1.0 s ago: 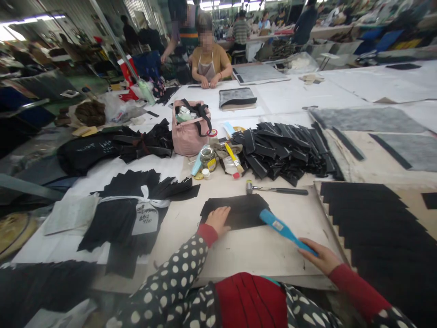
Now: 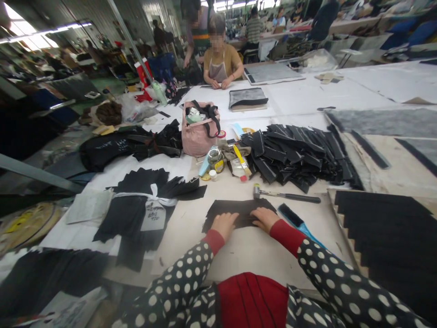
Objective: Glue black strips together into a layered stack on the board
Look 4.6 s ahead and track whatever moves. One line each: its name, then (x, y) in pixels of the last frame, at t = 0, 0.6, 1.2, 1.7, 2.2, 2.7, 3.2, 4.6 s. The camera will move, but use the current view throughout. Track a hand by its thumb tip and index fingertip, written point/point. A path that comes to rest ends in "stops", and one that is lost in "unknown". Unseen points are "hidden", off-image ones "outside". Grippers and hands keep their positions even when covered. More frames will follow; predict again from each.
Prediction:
stack of black strips: (242, 214) (237, 216) (239, 223) (242, 222) (243, 222) (240, 218) (237, 215) hidden
left hand: (233, 225)/(238, 214) (231, 221)/(233, 205) (221, 233)/(225, 225) (223, 222)/(224, 208) (232, 222)/(234, 217) unknown
right hand: (255, 221)/(251, 216) (241, 219)/(243, 204) (255, 235)/(251, 229) (254, 227)/(256, 213) (257, 227)/(256, 221) (271, 195)/(269, 194) (252, 221)/(247, 213) unknown

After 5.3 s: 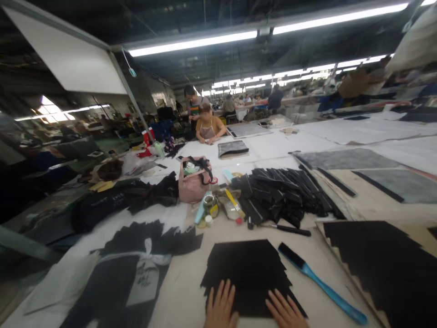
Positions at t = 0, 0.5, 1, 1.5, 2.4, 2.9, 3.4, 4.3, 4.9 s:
blue-handled brush: (320, 282) (320, 282) (320, 282) (320, 282) (232, 316) hidden hidden (309, 273) (309, 273)
left hand: (233, 308)/(235, 287) outside/(237, 326) outside/(233, 323) outside (220, 310)/(219, 288) (221, 309)/(219, 287) (221, 309)/(220, 286) (214, 320)/(214, 313) (211, 324)/(212, 314)

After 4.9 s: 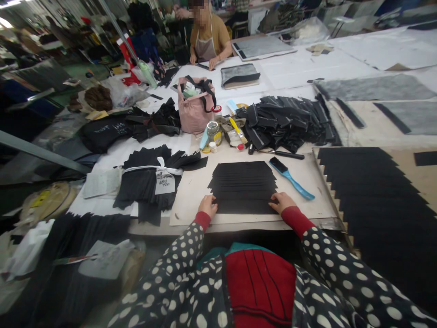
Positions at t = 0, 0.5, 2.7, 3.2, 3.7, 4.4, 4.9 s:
black fabric strip: (244, 208) (244, 208) outside outside outside outside outside
left hand: (215, 205)/(215, 201) (216, 201)/(213, 198) outside outside outside/(435, 171) (411, 144)/(410, 144) unknown
right hand: (271, 204)/(272, 200) (276, 204)/(282, 202) outside outside outside outside (417, 180)/(409, 172)

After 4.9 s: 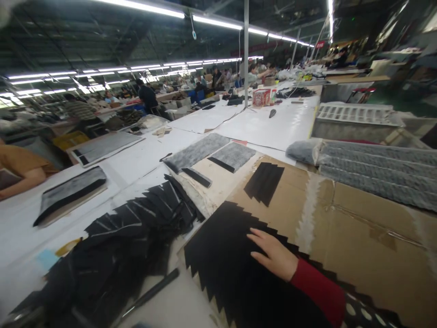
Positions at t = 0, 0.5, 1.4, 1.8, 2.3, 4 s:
right hand: (253, 255)/(247, 237) outside outside outside outside (267, 320)/(274, 306)

